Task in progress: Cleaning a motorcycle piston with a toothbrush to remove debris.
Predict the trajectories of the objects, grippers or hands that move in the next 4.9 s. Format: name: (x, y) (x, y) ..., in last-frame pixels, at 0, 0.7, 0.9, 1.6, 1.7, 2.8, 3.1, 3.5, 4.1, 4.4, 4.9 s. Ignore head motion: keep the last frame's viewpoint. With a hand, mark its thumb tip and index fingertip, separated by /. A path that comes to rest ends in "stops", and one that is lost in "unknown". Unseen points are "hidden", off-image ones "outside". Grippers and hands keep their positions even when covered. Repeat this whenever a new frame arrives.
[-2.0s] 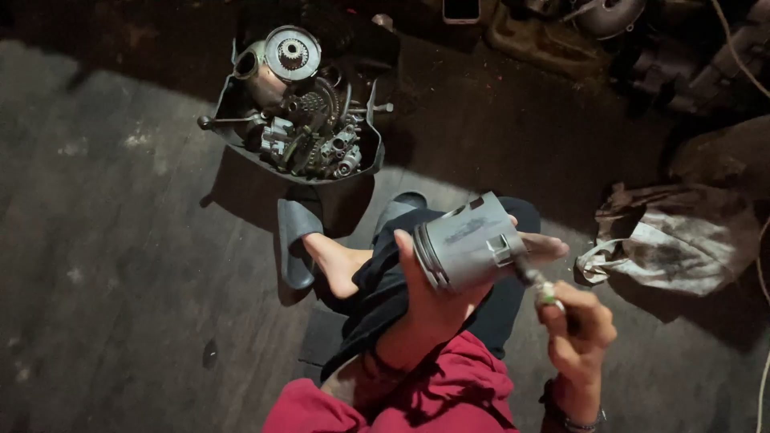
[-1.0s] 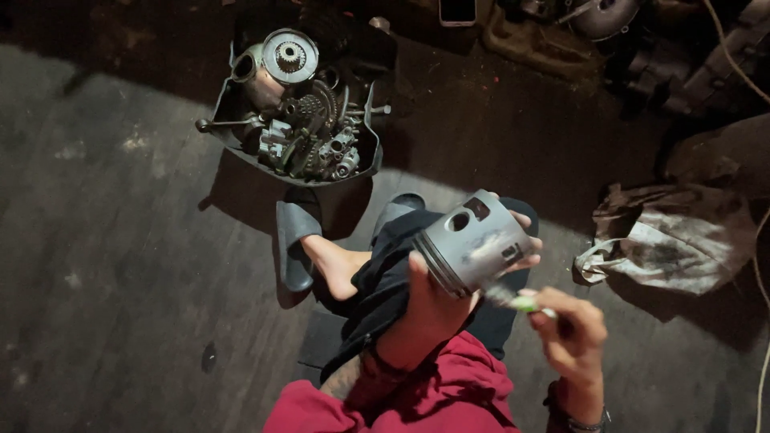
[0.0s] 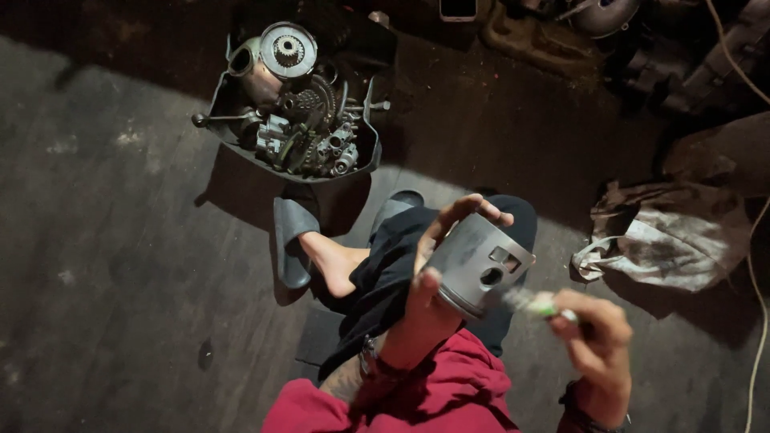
gray metal piston: (479, 265) (485, 274) (492, 276) (500, 284) (501, 284) (488, 272) (480, 267) (495, 280) (509, 341) (504, 389) outside
green and white toothbrush: (543, 308) (564, 306) (569, 304) (587, 301) (572, 322) (552, 321) (543, 321) (567, 301) (582, 308) (597, 336) (585, 380)
left hand: (434, 274)/(478, 200) (479, 311)/(491, 213) (497, 320)/(499, 217) (527, 369)/(512, 226) (523, 370)/(512, 227) (446, 305)/(479, 212) (434, 293)/(487, 199) (462, 315)/(510, 207) (482, 381)/(526, 264) outside/(523, 295) outside/(515, 356)
right hand: (552, 328)/(551, 307) (567, 324)/(570, 307) (572, 324)/(573, 305) (605, 325)/(606, 304) (586, 341)/(576, 314) (564, 342)/(556, 317) (558, 342)/(549, 317) (575, 320)/(575, 294) (596, 333)/(603, 312) (608, 364)/(615, 343) (596, 406)/(604, 386)

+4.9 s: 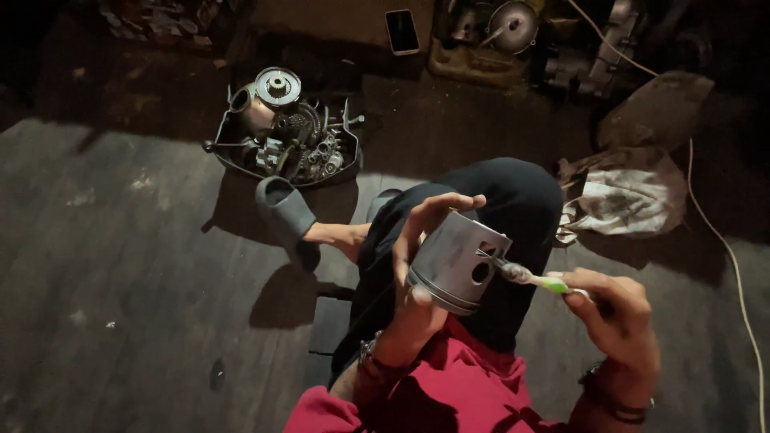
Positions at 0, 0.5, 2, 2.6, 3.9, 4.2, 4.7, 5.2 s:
gray metal piston: (458, 263) (440, 274) (457, 107) (431, 119) (421, 112) (403, 118) (412, 145) (411, 143)
green and white toothbrush: (547, 283) (542, 287) (518, 26) (480, 77) (519, 106) (505, 147) (469, 142) (482, 154)
left hand: (428, 307)/(453, 202) (405, 314)/(441, 215) (430, 97)/(446, 58) (413, 116)/(423, 108) (425, 126)/(394, 93) (421, 132)/(386, 88) (383, 130)/(396, 113) (386, 124)/(402, 118)
right hand: (562, 302)/(562, 282) (563, 307)/(559, 286) outside (483, 40)/(495, 48) (536, 92)/(534, 80) (543, 147)/(529, 132) (506, 134)/(499, 126) (513, 147)/(502, 145)

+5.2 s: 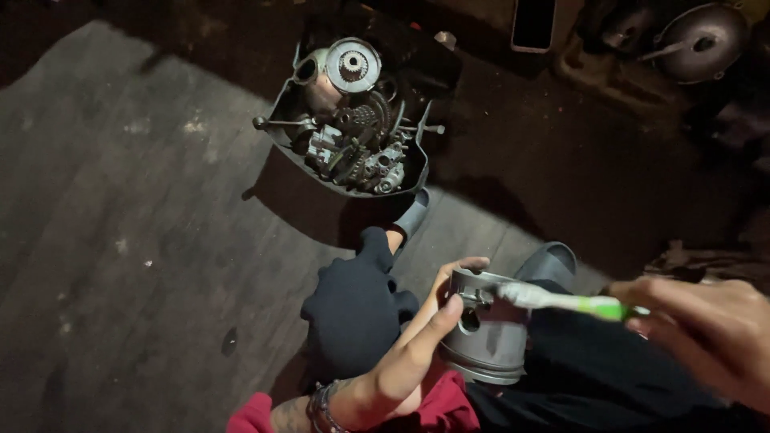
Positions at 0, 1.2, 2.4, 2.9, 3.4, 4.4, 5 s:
gray metal piston: (487, 326) (484, 317) (484, 320) (460, 319) (466, 323) (473, 297) (467, 300)
green and white toothbrush: (584, 304) (582, 370) (559, 365) (566, 316) (565, 336) (572, 324) (591, 308)
left hand: (460, 298)/(488, 258) (462, 309)/(476, 249) (442, 303)/(457, 284) (422, 273)/(488, 267) (425, 269)/(498, 270) (458, 306)/(460, 250) (460, 325)/(455, 253)
right hand: (635, 323)/(619, 308) (638, 375)/(615, 348) (603, 379)/(582, 349) (606, 336)/(622, 341) (610, 360)/(614, 355) (618, 325)/(584, 289) (628, 308)/(607, 278)

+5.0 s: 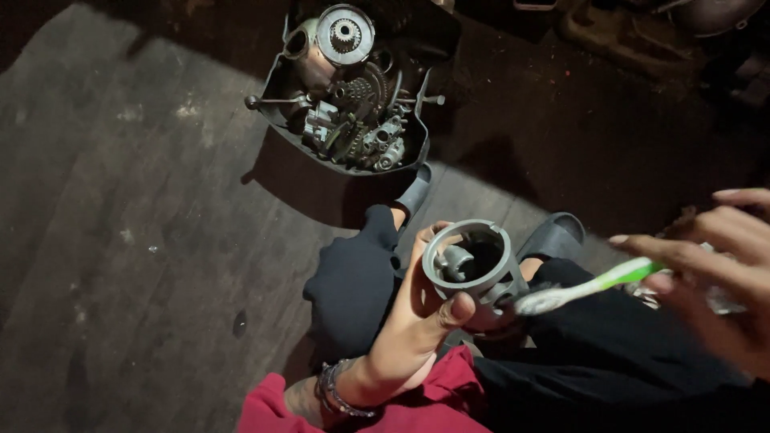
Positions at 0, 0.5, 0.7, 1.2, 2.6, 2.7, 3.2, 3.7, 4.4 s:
gray metal piston: (476, 274) (467, 273) (455, 264) (474, 276) (489, 288) (492, 290) (485, 281) (490, 284) (481, 277)
green and white toothbrush: (608, 279) (598, 291) (610, 290) (584, 305) (621, 290) (617, 295) (615, 287) (612, 303) (631, 294)
left hand: (469, 301)/(464, 225) (468, 324)/(450, 240) (456, 298)/(433, 209) (434, 274)/(466, 234) (483, 317)/(494, 244) (484, 321)/(496, 242) (483, 314)/(489, 238) (479, 312)/(493, 242) (465, 302)/(476, 238)
right hand: (648, 279)/(626, 248) (645, 294)/(612, 258) (653, 288)/(627, 260) (624, 306)/(594, 266) (664, 284)/(640, 245) (664, 290)/(634, 248) (658, 290)/(636, 247) (664, 303)/(632, 258) (670, 305)/(659, 244)

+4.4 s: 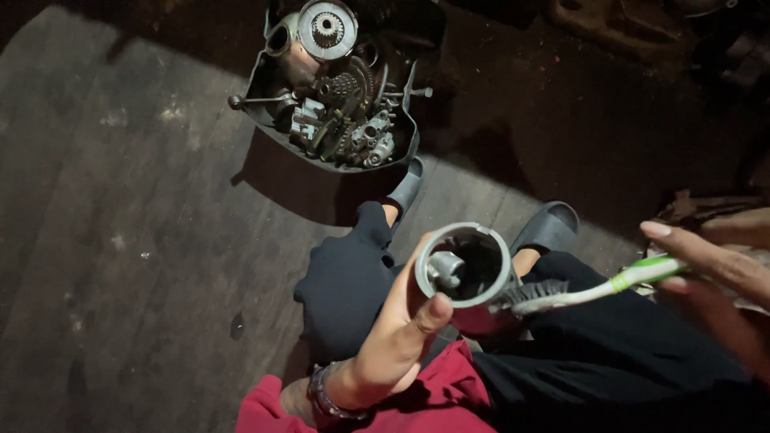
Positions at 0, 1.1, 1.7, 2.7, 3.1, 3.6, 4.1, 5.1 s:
gray metal piston: (467, 274) (466, 278) (461, 275) (461, 276) (462, 276) (468, 282) (424, 280) (437, 292)
green and white toothbrush: (621, 281) (613, 282) (604, 288) (604, 283) (605, 282) (614, 286) (620, 287) (591, 286)
left hand: (449, 301)/(461, 234) (458, 311)/(466, 229) (458, 315)/(456, 225) (464, 319)/(457, 226) (465, 320)/(455, 227) (484, 337)/(457, 231) (445, 336)/(402, 222) (462, 362)/(420, 235)
right hand: (660, 290)/(647, 230) (662, 295)/(649, 232) (653, 303)/(644, 250) (653, 307)/(641, 256) (660, 306)/(661, 264) (660, 315)/(672, 258) (654, 300)/(661, 262) (639, 301)/(636, 258)

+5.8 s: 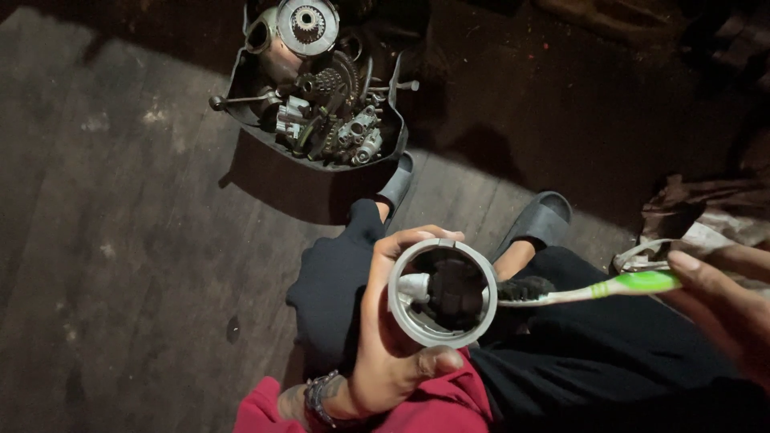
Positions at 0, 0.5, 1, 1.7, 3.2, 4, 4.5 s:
green and white toothbrush: (605, 289) (604, 295) (576, 290) (597, 285) (594, 286) (592, 291) (645, 276)
left hand: (461, 367)/(432, 237) (462, 365)/(430, 236) (474, 378)/(412, 243) (464, 375)/(408, 239) (457, 369)/(412, 233) (456, 359)/(419, 232) (454, 343)/(435, 227)
right hand: (683, 261)/(666, 261) (680, 265)/(666, 280) (624, 317)/(624, 273) (647, 297)/(642, 294) (635, 297)/(645, 261) (640, 299)/(647, 264) (671, 291)/(674, 241)

